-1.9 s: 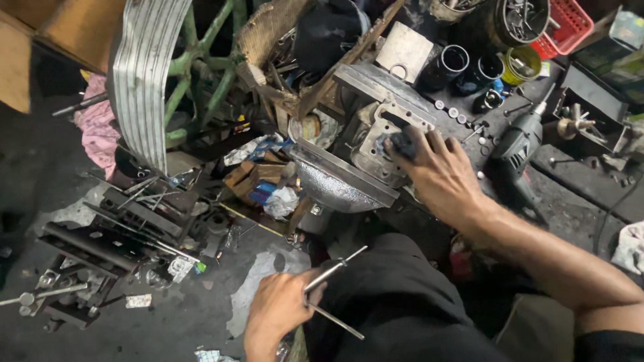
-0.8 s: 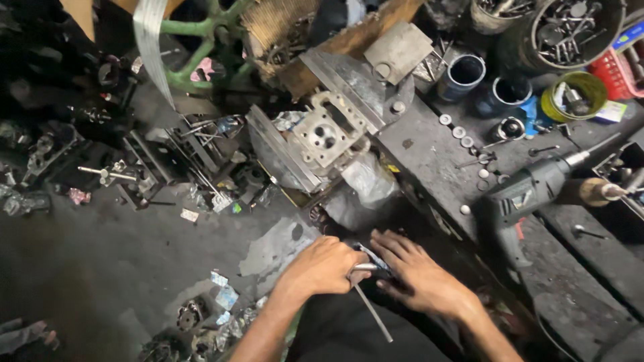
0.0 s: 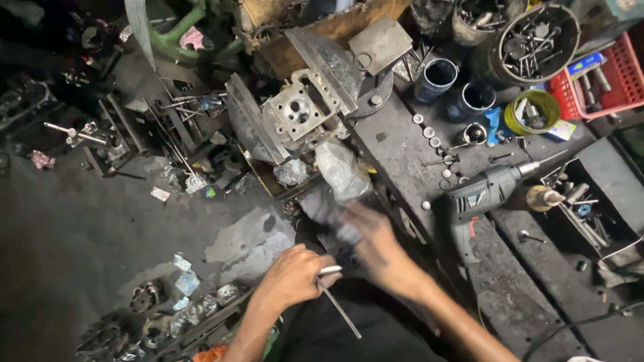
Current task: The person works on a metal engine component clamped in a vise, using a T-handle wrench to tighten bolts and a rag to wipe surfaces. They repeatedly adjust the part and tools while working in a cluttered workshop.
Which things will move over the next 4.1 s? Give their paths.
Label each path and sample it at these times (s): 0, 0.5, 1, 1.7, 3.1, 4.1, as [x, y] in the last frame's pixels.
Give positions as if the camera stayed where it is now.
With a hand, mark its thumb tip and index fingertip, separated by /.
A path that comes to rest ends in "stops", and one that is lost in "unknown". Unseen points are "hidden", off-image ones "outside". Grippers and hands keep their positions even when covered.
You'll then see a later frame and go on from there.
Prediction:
metal T-handle wrench: [327, 271] [319, 263] [338, 256] [335, 242] [304, 219] [249, 227]
blue denim rag: [337, 223] [352, 220] [333, 260] [349, 280] [423, 141] [428, 119]
silver valve seat cutter head: hidden hidden hidden hidden [322, 217] [267, 236]
left hand: [335, 278]/[328, 269] [323, 269]/[321, 254] [334, 260]/[345, 247] [350, 243]/[361, 239] [296, 211]/[293, 219] [243, 197]/[227, 220]
right hand: [360, 249]/[347, 216] [364, 223]/[378, 192] [354, 273]/[366, 255] [338, 279]/[332, 265] [411, 138]/[407, 118] [299, 235]/[297, 231]

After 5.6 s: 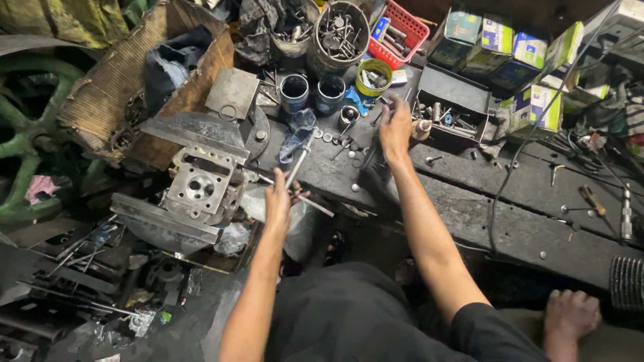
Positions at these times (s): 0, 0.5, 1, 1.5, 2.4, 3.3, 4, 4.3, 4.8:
metal T-handle wrench: [296, 169] [315, 146] [322, 150] [306, 161] stops
engine valve: [384, 102] [405, 106] [354, 157] [254, 222] [146, 194] [144, 203] hidden hidden hidden
silver valve seat cutter head: [307, 148] [313, 129] [322, 127] [305, 139] stops
left hand: [277, 172]/[295, 175] [317, 155]/[310, 153] [317, 167]/[298, 154] [271, 231]/[268, 220] [136, 279]/[148, 286] [118, 193]/[141, 204] [97, 193]/[159, 189] [107, 189]/[120, 216] [132, 201]/[133, 215]
right hand: [383, 108]/[386, 101] [391, 102]/[390, 104] [351, 170]/[359, 142] [267, 223]/[265, 215] [179, 184]/[188, 175] [171, 233]/[168, 210] [154, 229]/[166, 213] [157, 232]/[164, 208] [164, 231]/[165, 208]

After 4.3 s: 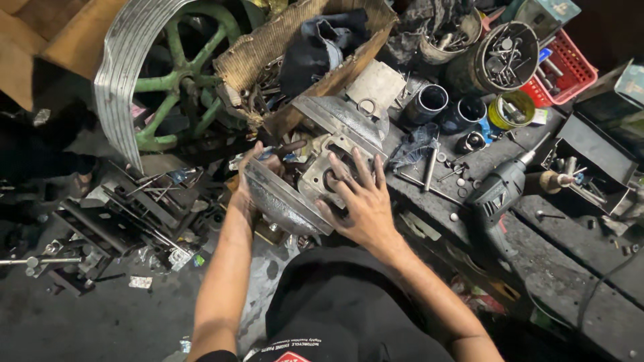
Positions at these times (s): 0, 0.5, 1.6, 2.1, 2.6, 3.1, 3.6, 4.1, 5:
metal T-handle wrench: [431, 170] [431, 170] [431, 170] [431, 170] [431, 170] [431, 170] [431, 170] [431, 170] [435, 207]
engine valve: hidden hidden hidden hidden hidden hidden [440, 248] [511, 257] [506, 163]
silver valve seat cutter head: [436, 145] [436, 145] [436, 145] [436, 145] [436, 145] [436, 145] [436, 145] [436, 145] [445, 189]
left hand: [258, 140]/[258, 168] [265, 156]/[259, 168] [329, 128]/[314, 142] [330, 127]/[316, 146] [324, 129]/[312, 146] [328, 144]/[327, 119] [393, 228]/[392, 211] [475, 207]/[467, 191] [448, 226]/[437, 204]
right hand: [319, 204]/[331, 182] [323, 205]/[332, 183] [335, 205]/[343, 188] [335, 215]/[331, 177] [340, 180]/[329, 167] [422, 175]/[425, 155] [449, 250]/[443, 246] [505, 260]/[508, 262] [497, 163]/[501, 148]

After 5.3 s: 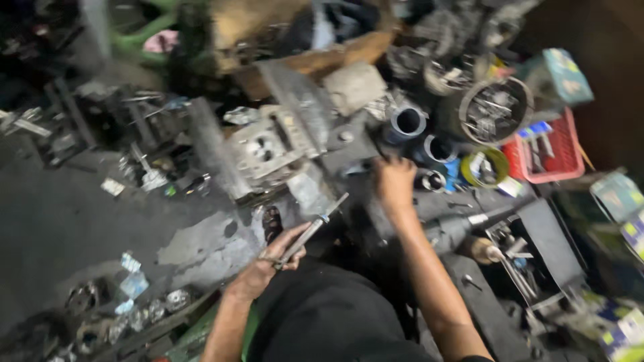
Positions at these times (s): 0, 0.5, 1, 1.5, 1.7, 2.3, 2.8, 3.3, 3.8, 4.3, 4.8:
metal T-handle wrench: [302, 239] [270, 248] [254, 248] [294, 246] [303, 246] [319, 250] [397, 265] [426, 271] [426, 267] [410, 260] [403, 225]
blue denim rag: [368, 169] [297, 236] [298, 258] [332, 264] [358, 277] [388, 193] stops
silver valve seat cutter head: [324, 218] hidden hidden hidden [318, 267] [332, 268] [400, 289] [420, 295] [457, 310] hidden hidden
blue valve seat cutter head: [534, 271] [534, 271] [534, 271] [534, 271] [534, 271] [534, 271] [534, 271] [534, 271] [534, 271] [534, 271] [543, 283]
left hand: [283, 265]/[309, 227] [266, 255]/[275, 242] [251, 253]/[263, 243] [298, 232]/[307, 247] [307, 228]/[306, 243] [327, 217]/[310, 238] [417, 242]/[390, 257] [447, 246]/[422, 261] [444, 244]/[420, 260] [422, 236]/[403, 253] [399, 209]/[404, 211]
right hand: [376, 171]/[375, 154] [279, 243]/[275, 225] [269, 266]/[287, 250] [319, 271]/[327, 260] [352, 284]/[357, 269] [339, 267]/[327, 280] [402, 288]/[388, 297] [425, 297]/[408, 290] [456, 305]/[446, 296] [544, 284]/[547, 281] [539, 288]/[543, 293]

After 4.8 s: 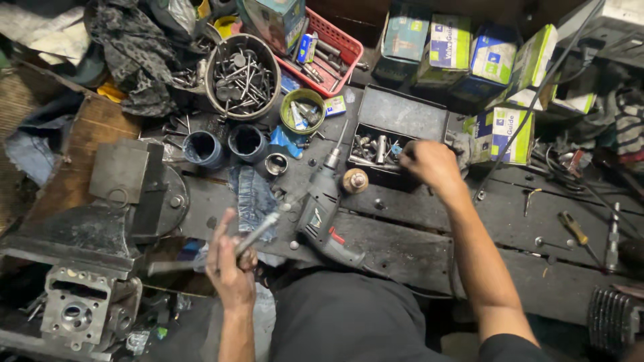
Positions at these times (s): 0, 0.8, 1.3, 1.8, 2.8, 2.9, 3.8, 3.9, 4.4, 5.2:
metal T-handle wrench: [254, 236] [307, 242] [298, 246] [289, 265] [233, 316] [208, 338] outside outside outside outside
blue valve seat cutter head: [399, 150] [363, 198] [332, 227] [312, 260] [262, 300] [235, 322] outside outside outside outside
left hand: [224, 241]/[238, 231] [305, 252]/[301, 230] [297, 258]/[293, 238] [284, 260]/[289, 255] [205, 319]/[207, 306] [171, 344]/[172, 330] outside outside outside outside
right hand: [399, 158]/[405, 157] [365, 202]/[361, 190] [335, 235]/[341, 212] [319, 264]/[317, 253] [286, 266]/[284, 283] [254, 283]/[263, 306] outside outside outside outside

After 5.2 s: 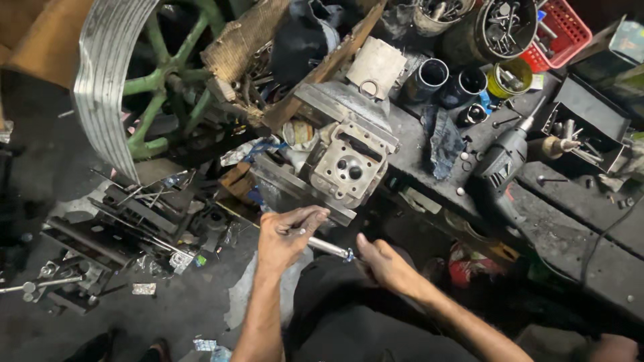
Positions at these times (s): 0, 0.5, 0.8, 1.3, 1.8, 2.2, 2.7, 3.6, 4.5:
metal T-handle wrench: [324, 246] [348, 246] [379, 253] [375, 235] [407, 163] [391, 161] [390, 162] [372, 151] [374, 144]
blue valve seat cutter head: [348, 255] [373, 254] [401, 259] [380, 210] [373, 152] [366, 149] [366, 154] [348, 143] [351, 141]
left hand: [321, 215]/[319, 209] [346, 214]/[347, 208] [377, 225]/[375, 217] [377, 256]/[361, 226] [416, 255]/[408, 233] [330, 224]/[323, 209] [253, 176]/[235, 162] [287, 154]/[287, 149] [355, 210]/[342, 196]
right hand: [357, 243]/[372, 272] [373, 247]/[398, 272] [400, 253]/[420, 272] [440, 256]/[418, 212] [404, 172]/[390, 146] [409, 170]/[382, 149] [417, 188]/[381, 151] [363, 133]/[358, 141] [397, 164]/[364, 146]

